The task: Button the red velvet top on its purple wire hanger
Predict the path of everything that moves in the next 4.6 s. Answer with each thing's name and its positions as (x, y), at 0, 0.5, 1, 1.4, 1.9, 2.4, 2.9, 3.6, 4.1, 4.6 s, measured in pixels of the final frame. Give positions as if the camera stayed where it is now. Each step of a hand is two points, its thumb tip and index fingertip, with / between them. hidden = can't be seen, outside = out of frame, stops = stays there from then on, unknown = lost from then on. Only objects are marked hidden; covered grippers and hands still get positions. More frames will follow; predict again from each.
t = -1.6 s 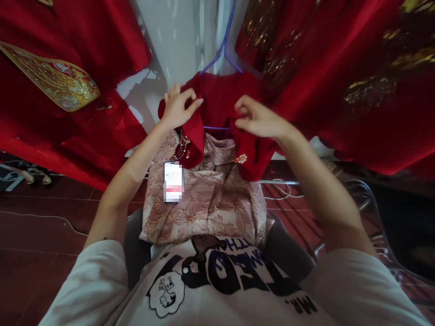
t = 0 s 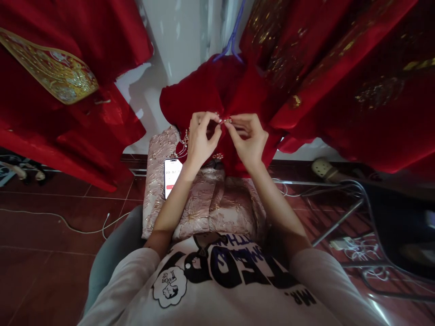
left hand: (219, 125)/(219, 122) (224, 127)/(220, 122) (221, 126)/(222, 127) (222, 127)/(222, 126) (221, 129)/(222, 130) (220, 128)/(222, 130) (221, 126)/(221, 131) (228, 144)/(228, 150) (213, 136)/(208, 145) (184, 127)/(187, 129)
right hand: (226, 126)/(229, 117) (231, 125)/(224, 122) (230, 123)/(225, 121) (228, 123)/(228, 115) (227, 123)/(227, 117) (225, 126)/(227, 117) (223, 123)/(227, 116) (232, 137)/(241, 121) (202, 151)/(214, 138) (205, 148)/(209, 136)

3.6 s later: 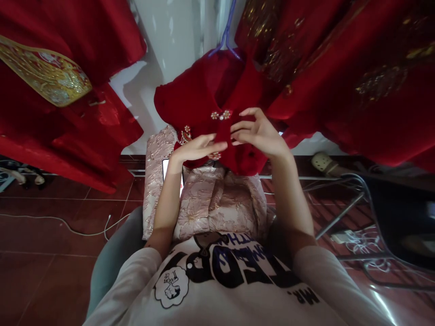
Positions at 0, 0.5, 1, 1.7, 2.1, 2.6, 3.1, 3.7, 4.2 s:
left hand: (226, 143)/(226, 149) (210, 134)/(205, 144) (181, 126)/(184, 128) (186, 140)/(192, 134) (190, 137)/(192, 133) (187, 138)/(189, 134) (188, 161)/(192, 160) stops
right hand: (230, 135)/(239, 118) (199, 150)/(211, 136) (202, 147)/(206, 135) (198, 153)/(191, 142) (195, 154)/(191, 140) (195, 156)/(189, 141) (214, 160)/(214, 155) (205, 165)/(205, 164) (202, 166)/(193, 161)

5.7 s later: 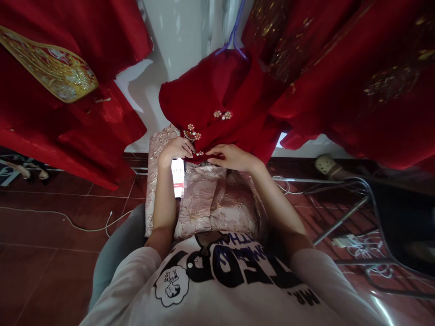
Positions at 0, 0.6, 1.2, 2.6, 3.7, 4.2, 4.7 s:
red velvet top: (220, 112) (219, 113) (219, 113) (219, 113) (228, 122) (219, 111) (226, 93)
pink brocade dress: (209, 194) (209, 194) (209, 194) (209, 194) (209, 194) (209, 194) (211, 183)
left hand: (191, 158)/(192, 153) (198, 158)/(195, 148) (199, 159)/(198, 147) (200, 131)/(195, 137) (228, 115)/(229, 116) (216, 114)/(207, 117) (215, 74)/(200, 81)
right hand: (207, 161)/(202, 158) (202, 159)/(199, 156) (202, 159)/(199, 157) (205, 162)/(203, 163) (219, 161)/(215, 160) (216, 83)/(222, 78) (256, 96)/(262, 100)

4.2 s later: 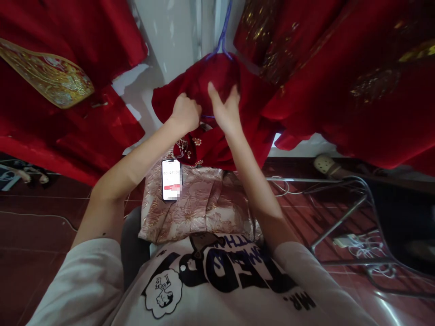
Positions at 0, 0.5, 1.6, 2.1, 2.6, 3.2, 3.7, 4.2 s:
red velvet top: (212, 113) (218, 96) (216, 117) (226, 122) stops
pink brocade dress: (206, 197) (206, 185) stops
left hand: (209, 116)/(200, 119) (205, 78)/(192, 85) (170, 131)/(165, 138) (209, 128)/(212, 131) (206, 133)/(207, 137) (210, 137)/(209, 140) (209, 138)/(207, 142) (212, 138)/(211, 142)
right hand: (206, 87)/(214, 81) (246, 98)/(253, 102) (275, 127)/(268, 129) (290, 108)/(302, 95) (304, 105)/(312, 100) (268, 107)/(276, 94) (266, 111)/(270, 101) (262, 88)/(263, 85)

